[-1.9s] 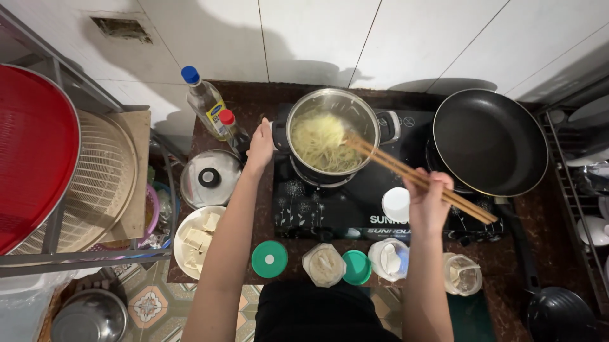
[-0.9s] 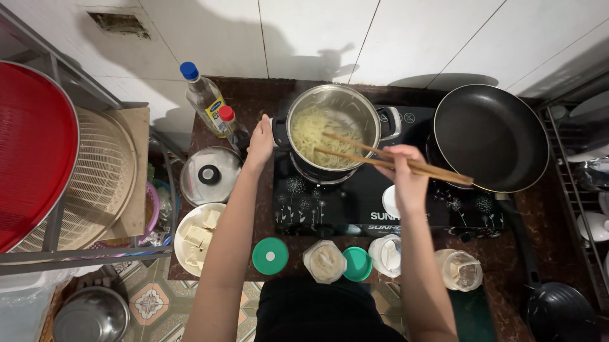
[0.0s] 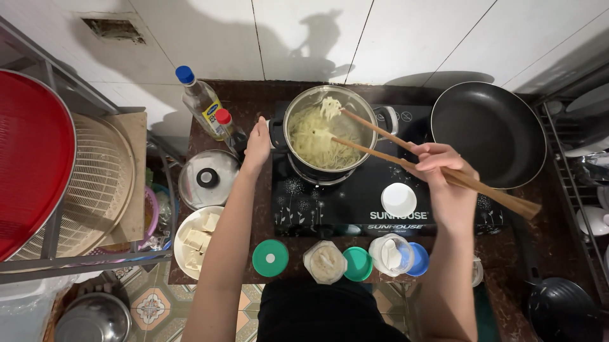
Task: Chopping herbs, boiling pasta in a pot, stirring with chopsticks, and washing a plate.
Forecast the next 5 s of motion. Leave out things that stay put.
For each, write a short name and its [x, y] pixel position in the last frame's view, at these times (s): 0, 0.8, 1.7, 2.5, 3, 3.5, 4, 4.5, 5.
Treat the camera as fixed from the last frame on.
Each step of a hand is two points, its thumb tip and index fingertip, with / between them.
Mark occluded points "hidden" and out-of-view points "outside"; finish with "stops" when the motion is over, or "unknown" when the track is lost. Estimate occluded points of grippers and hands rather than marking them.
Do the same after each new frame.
long wooden chopsticks: [433, 167] [383, 176] [405, 149] [379, 141] [393, 172] [399, 174] [393, 169] [364, 154] [393, 156]
right hand: [422, 158]/[419, 165] [371, 180]/[387, 190] [379, 153]/[397, 163] [367, 143]/[379, 156] [375, 169]/[382, 182] [380, 164]/[399, 184] [377, 155]/[381, 171] [358, 150]/[358, 162] [373, 155]/[393, 169]

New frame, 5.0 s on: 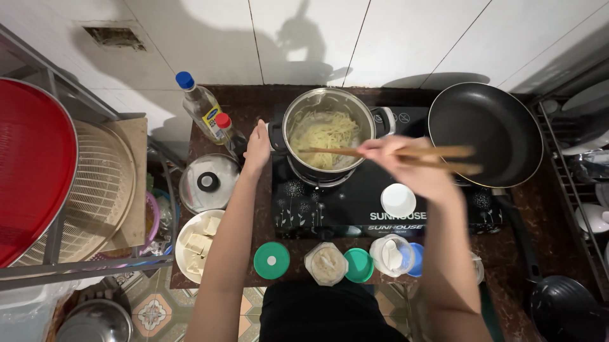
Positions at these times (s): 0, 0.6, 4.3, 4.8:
long wooden chopsticks: [392, 156] [404, 140] [348, 178] [348, 178]
right hand: [373, 155]/[393, 169] [385, 138]/[389, 145] unknown

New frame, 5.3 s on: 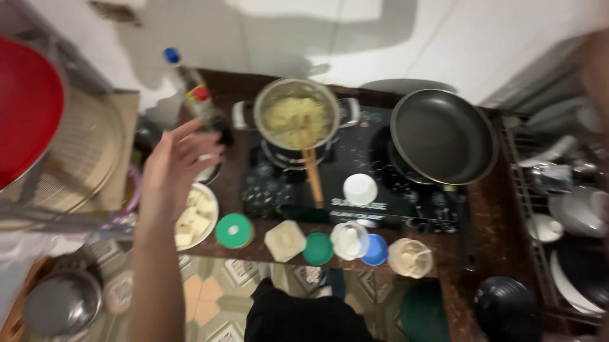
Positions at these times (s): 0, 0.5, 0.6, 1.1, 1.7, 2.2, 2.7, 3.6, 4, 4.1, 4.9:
white plate: hidden [73, 116] [55, 142] [125, 233] [138, 254] [127, 207] [172, 152] [176, 145] [180, 142] [182, 143] [171, 146]
steel pot lid with black knob: [207, 169] [207, 169] [207, 169] [176, 147] [171, 145] [95, 97] [361, 51] [423, 137] [422, 135] [413, 135] [413, 135]
left hand: [163, 136]/[197, 123] [59, 165]/[73, 152] [35, 186]/[47, 173] [103, 264]/[119, 262] [114, 281]/[127, 281] [109, 229]/[122, 231] [159, 163]/[170, 158] [172, 161]/[172, 156] [179, 162]/[158, 161] [183, 163]/[169, 154] [198, 176]/[193, 166]
right hand: [467, 57]/[432, 11] [158, 120]/[101, 135] [134, 110]/[71, 121] [183, 164]/[167, 148] [178, 158]/[161, 147] [126, 117]/[97, 110] [364, 83]/[352, 36] [420, 140]/[428, 121] [418, 136]/[431, 115] [411, 122]/[423, 99] [292, 194]/[296, 157]

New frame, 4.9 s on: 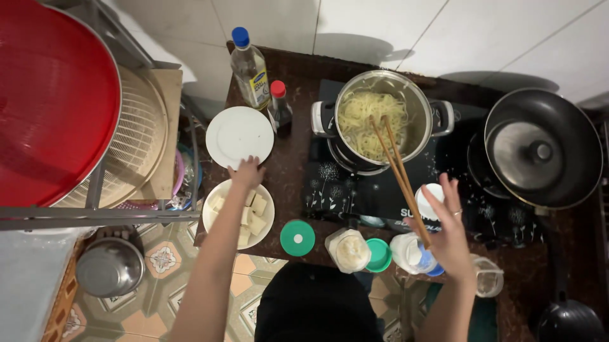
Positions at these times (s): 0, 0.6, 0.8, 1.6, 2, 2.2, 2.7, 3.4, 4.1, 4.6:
long wooden chopsticks: [402, 181] [402, 181] [402, 181] [402, 181] [402, 181] [402, 174] [473, 128] [486, 168] [408, 182] [405, 180]
yellow noodles: [373, 123] [373, 123] [373, 123] [373, 123] [373, 123] [373, 123] [372, 118] [373, 122] [381, 111] [381, 111]
left hand: [264, 169]/[257, 157] [271, 152]/[258, 137] [275, 150]/[264, 134] [272, 153]/[261, 135] [260, 149]/[255, 135] [252, 159]/[245, 149] [299, 199]/[297, 188] [296, 162]/[294, 154] [225, 150]/[207, 151] [219, 149]/[213, 146]
right hand: [406, 226]/[421, 188] [408, 226]/[424, 188] [410, 225]/[426, 187] [390, 208]/[394, 176] [391, 203]/[395, 174] [392, 190]/[392, 175] [438, 116]/[439, 117] [443, 168]/[438, 159] [405, 184]/[402, 183] [396, 200]/[406, 180]

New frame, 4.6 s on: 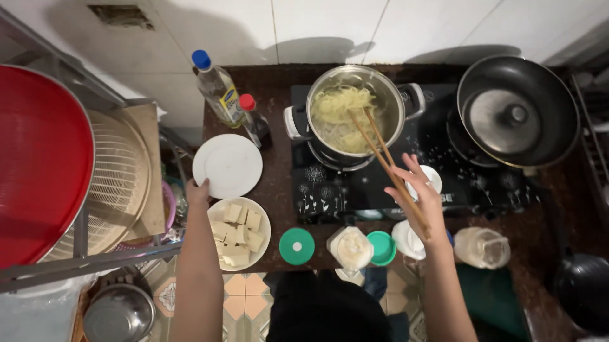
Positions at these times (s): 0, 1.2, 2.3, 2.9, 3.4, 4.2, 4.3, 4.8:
white plate: [227, 166] outside outside outside outside outside outside outside
left hand: [209, 177]/[202, 175] outside outside outside outside outside outside outside
right hand: [385, 194]/[390, 172] outside outside unknown

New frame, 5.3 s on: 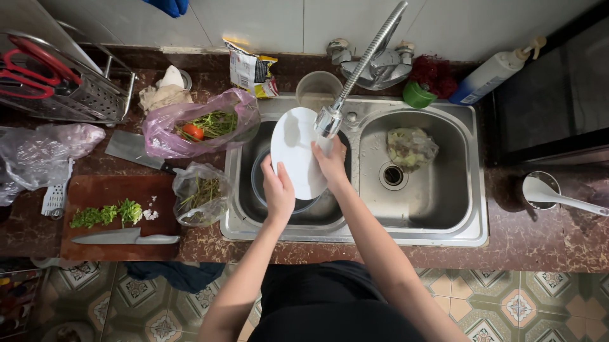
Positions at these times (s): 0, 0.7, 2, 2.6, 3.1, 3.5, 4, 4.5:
white plate: [300, 153] [311, 152] [347, 156] outside outside outside outside outside
left hand: [280, 165]/[274, 154] [288, 163]/[283, 155] [319, 203]/[334, 190] outside outside outside outside outside
right hand: [310, 146]/[322, 135] [343, 141]/[347, 125] [328, 149]/[328, 142] unknown

